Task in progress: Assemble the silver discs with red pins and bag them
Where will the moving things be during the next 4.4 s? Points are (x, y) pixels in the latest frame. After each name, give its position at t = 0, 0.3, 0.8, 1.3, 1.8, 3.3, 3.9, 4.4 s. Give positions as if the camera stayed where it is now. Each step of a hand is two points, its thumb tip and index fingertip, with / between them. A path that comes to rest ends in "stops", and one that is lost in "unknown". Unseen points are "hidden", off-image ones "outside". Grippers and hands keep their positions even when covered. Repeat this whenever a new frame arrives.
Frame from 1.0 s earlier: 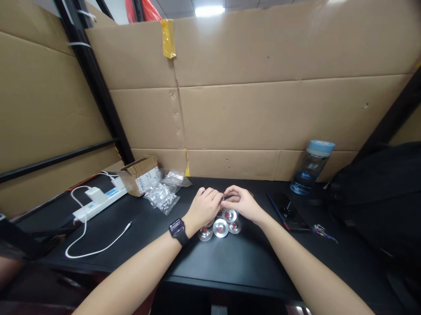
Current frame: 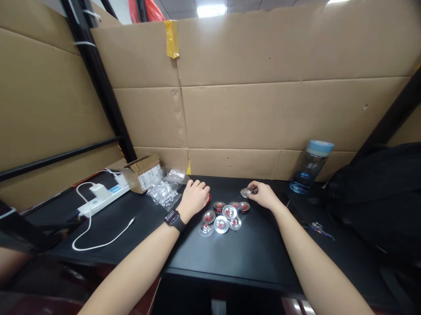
silver disc: (219, 207) (219, 207) (219, 207) (220, 207) (221, 200) (246, 192) (247, 193) hidden
silver disc: hidden hidden hidden hidden hidden (219, 209) (216, 194) (234, 189)
red pin: hidden hidden hidden hidden hidden hidden (218, 195) (209, 187)
left hand: (208, 193)/(206, 195) (207, 194)/(206, 196) (221, 206)/(225, 209) (221, 205)/(219, 208) (220, 197)/(224, 199) (221, 210)/(222, 211) (212, 192)/(215, 194) (205, 185)/(205, 189)
right hand: (249, 195)/(248, 191) (247, 196)/(246, 192) (246, 197)/(240, 192) (245, 194)/(241, 188) (224, 208)/(220, 191) (245, 197)/(243, 188) (222, 205)/(220, 185) (232, 194)/(229, 182)

